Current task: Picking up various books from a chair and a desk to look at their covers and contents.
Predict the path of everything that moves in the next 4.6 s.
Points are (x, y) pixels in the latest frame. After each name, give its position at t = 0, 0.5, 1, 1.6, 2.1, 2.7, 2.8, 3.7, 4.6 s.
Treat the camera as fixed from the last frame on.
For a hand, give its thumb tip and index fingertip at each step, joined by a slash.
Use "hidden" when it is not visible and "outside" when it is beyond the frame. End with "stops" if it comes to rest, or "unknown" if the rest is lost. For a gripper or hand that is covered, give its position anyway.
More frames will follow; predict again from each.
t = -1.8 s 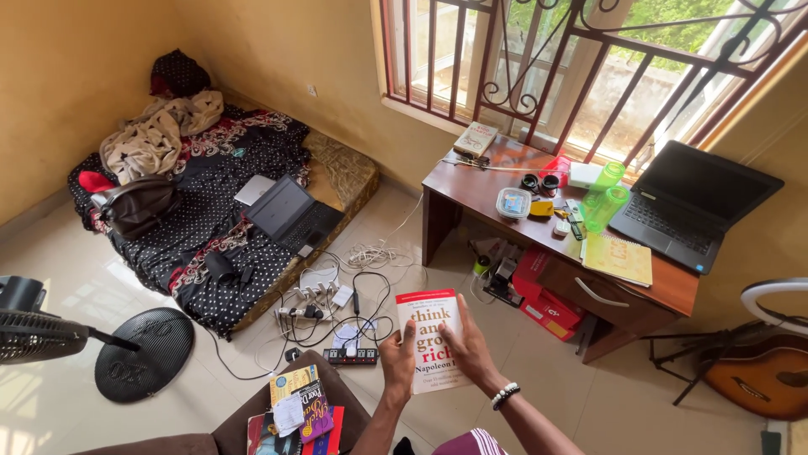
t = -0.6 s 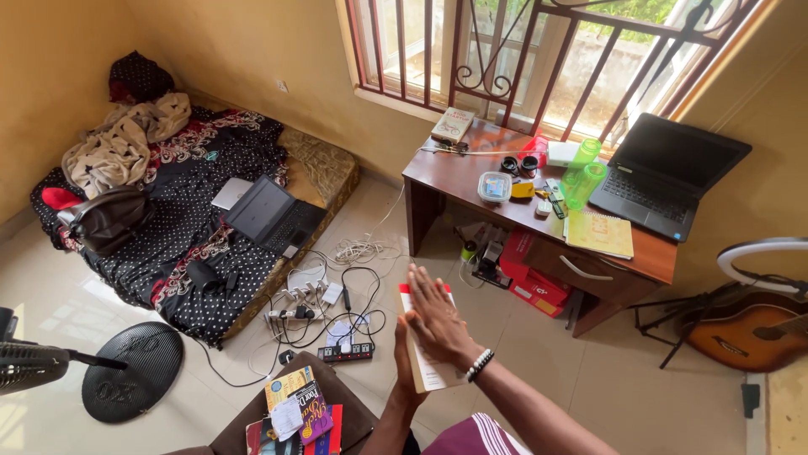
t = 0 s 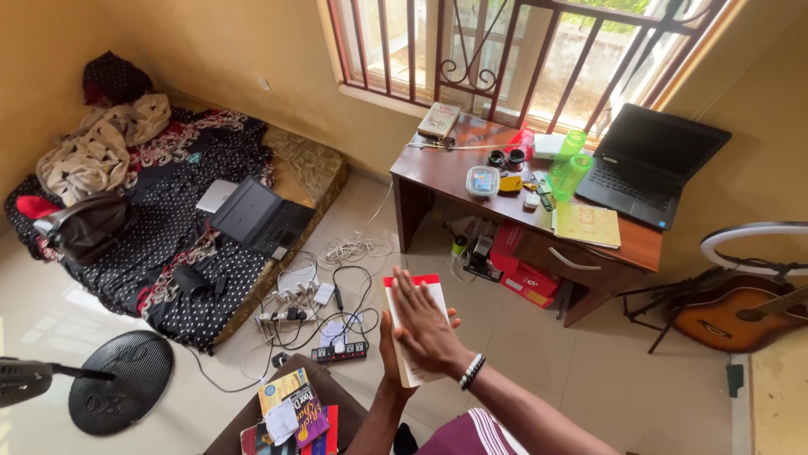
white Think and Grow Rich paperback: (418, 331) (418, 323) (412, 327) (436, 313) (462, 295) (463, 271) (461, 262) (422, 191) (430, 134)
left hand: (380, 316)/(420, 295) (382, 313)/(418, 296) (390, 311)/(408, 295) (403, 304)/(399, 288) (440, 315)/(438, 293) (433, 298)/(434, 272) (430, 289)/(432, 263) (396, 206)/(401, 194) (409, 148)/(411, 135)
right hand: (394, 331)/(396, 280) (408, 345)/(413, 300) (411, 320)/(418, 291) (465, 299)/(448, 306) (498, 285)/(479, 289) (494, 277)/(490, 257) (490, 272)/(489, 247) (439, 197)/(446, 181) (445, 139)/(446, 132)

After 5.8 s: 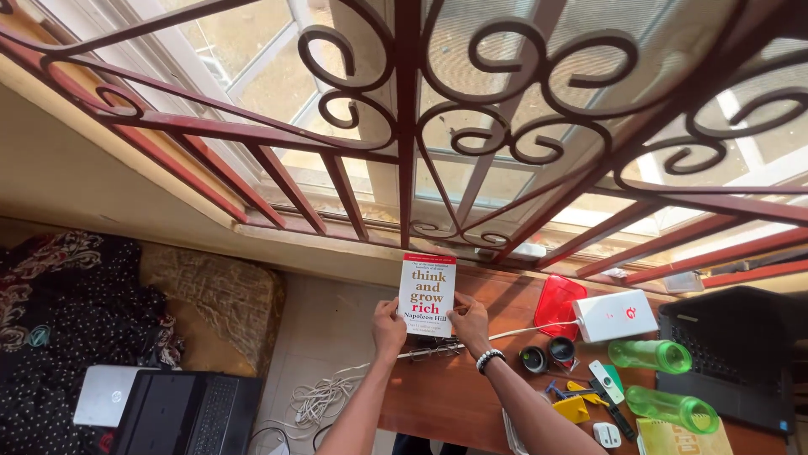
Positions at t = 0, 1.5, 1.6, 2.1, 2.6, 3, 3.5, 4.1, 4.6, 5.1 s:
left hand: (398, 313)/(398, 298) (404, 313)/(398, 300) (403, 314)/(394, 300) (389, 373)/(379, 355) outside/(415, 436) outside outside outside outside outside
right hand: (448, 312)/(449, 291) (452, 310)/(463, 293) (453, 311)/(464, 294) (467, 358)/(469, 340) (491, 429)/(487, 409) outside outside outside outside outside

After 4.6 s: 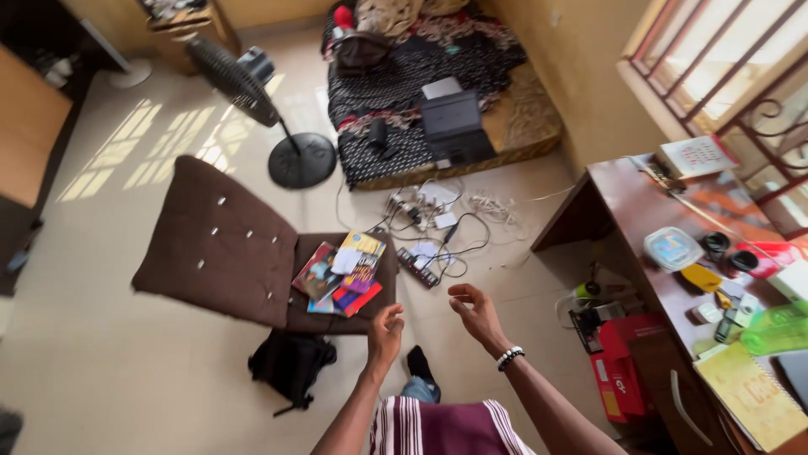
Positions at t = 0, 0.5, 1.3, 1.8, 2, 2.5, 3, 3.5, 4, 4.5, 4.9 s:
red History of Africa book: (314, 268) (314, 268) (314, 268) (314, 268) (314, 268) (314, 268) (315, 256) (312, 263) (293, 235) (307, 222) (345, 226)
left hand: (402, 320)/(400, 304) (386, 352)/(385, 348) (374, 351)/(364, 353) (338, 327)/(331, 328) (318, 307)/(316, 305) (300, 274)/(297, 268) (305, 253)/(297, 251) (309, 254)/(301, 253) (301, 258)/(298, 254) (316, 246)/(316, 245) (324, 229)/(330, 226)
right hand: (451, 299)/(451, 291) (427, 323)/(424, 316) (411, 322)/(409, 316) (371, 306)/(370, 300) (347, 280)/(348, 274) (321, 244)/(322, 238) (321, 236)/(322, 227) (318, 237)/(315, 235) (296, 208)/(290, 208) (324, 204)/(322, 198) (363, 224)/(359, 228)

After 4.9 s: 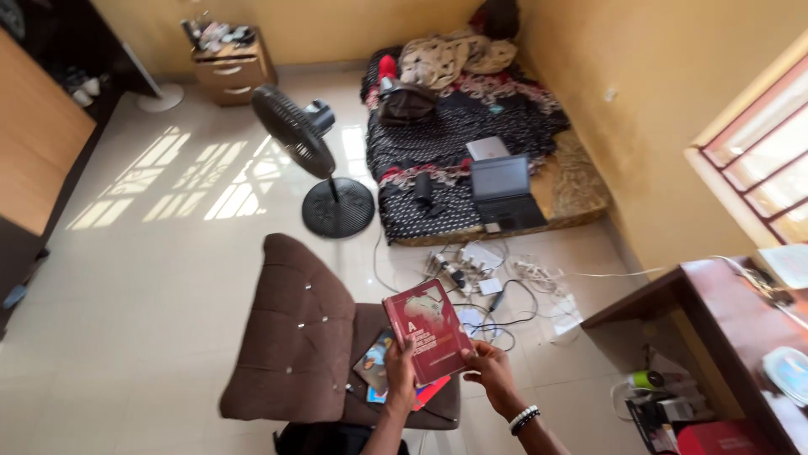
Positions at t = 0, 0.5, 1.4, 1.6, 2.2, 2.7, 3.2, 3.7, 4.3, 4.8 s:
red History of Africa book: (428, 331) (522, 383) (561, 406) (553, 407) (541, 397) (554, 409) (539, 396) (533, 404) (546, 402) (548, 409)
left hand: (412, 338)/(414, 332) (512, 380)/(499, 367) (576, 407)/(577, 396) (560, 400)/(567, 401) (545, 387)/(563, 389) (548, 390)/(566, 399) (532, 376)/(542, 384) (540, 379)/(566, 386) (494, 370)/(526, 378) (530, 378)/(568, 386)
right hand: (467, 346)/(460, 349) (571, 389)/(555, 383) (636, 422)/(606, 411) (619, 429)/(674, 408) (592, 426)/(626, 397) (620, 423)/(650, 395) (605, 427)/(593, 421) (596, 421)/(579, 429) (640, 425)/(613, 416) (630, 425)/(607, 427)

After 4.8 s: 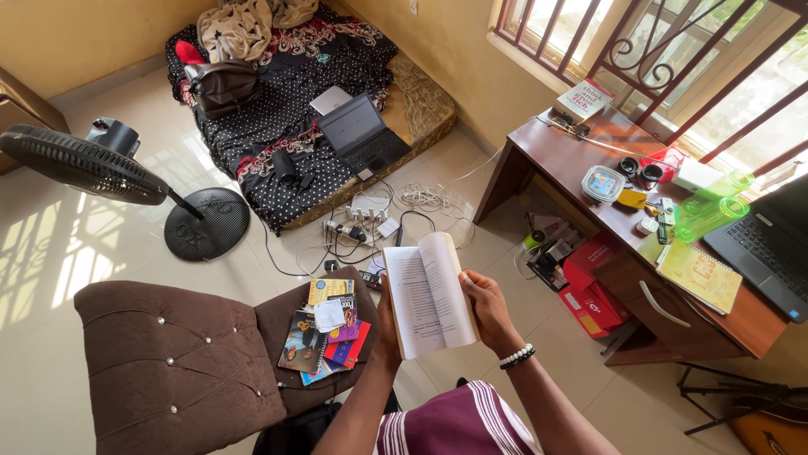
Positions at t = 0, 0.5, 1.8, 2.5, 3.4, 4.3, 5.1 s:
red History of Africa book: (428, 297) (421, 300) (420, 303) (450, 301) (546, 292) (612, 261) (617, 179)
left hand: (381, 280)/(417, 270) (377, 280)/(419, 269) (388, 276)/(426, 261) (427, 281)/(431, 271) (517, 299)/(523, 284) (564, 283)/(569, 260) (580, 179)/(589, 168)
right hand: (463, 273)/(449, 284) (456, 279)/(442, 289) (410, 286)/(424, 242) (459, 301)/(460, 287) (569, 302)/(564, 289) (641, 283)/(647, 261) (639, 195)/(638, 188)

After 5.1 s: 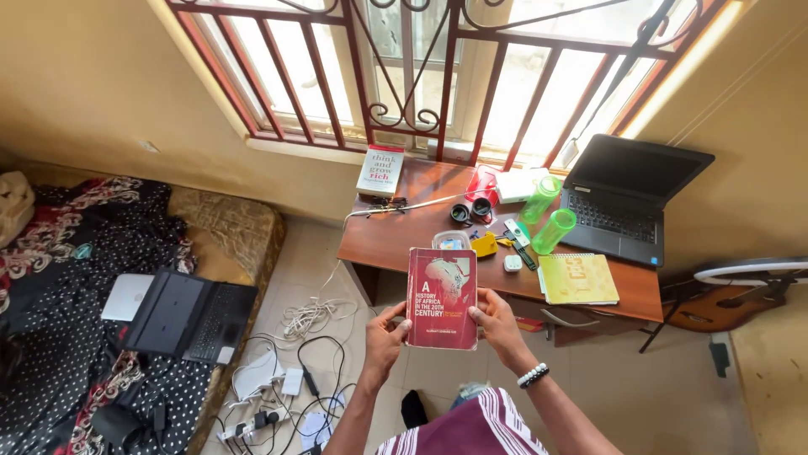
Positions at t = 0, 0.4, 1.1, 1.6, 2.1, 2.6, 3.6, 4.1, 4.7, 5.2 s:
red History of Africa book: (442, 298) (446, 263) (436, 192) (432, 178) (433, 176) (433, 174) (431, 169) (428, 175) stops
left hand: (410, 322)/(411, 300) (416, 280)/(417, 262) (411, 201)/(410, 186) (408, 180)/(411, 169) (409, 174)/(412, 168) (415, 166)/(414, 164) (416, 164)/(412, 152) (409, 191)/(403, 178) (412, 248)/(405, 235) (396, 307)/(388, 293)
right hand: (472, 309)/(466, 294) (472, 263)/(469, 254) (460, 185)/(456, 180) (450, 170)/(449, 167) (449, 169)/(450, 167) (450, 168)/(453, 166) (447, 165)/(456, 161) (439, 179)/(444, 177) (434, 225)/(434, 221) (423, 275)/(423, 271)

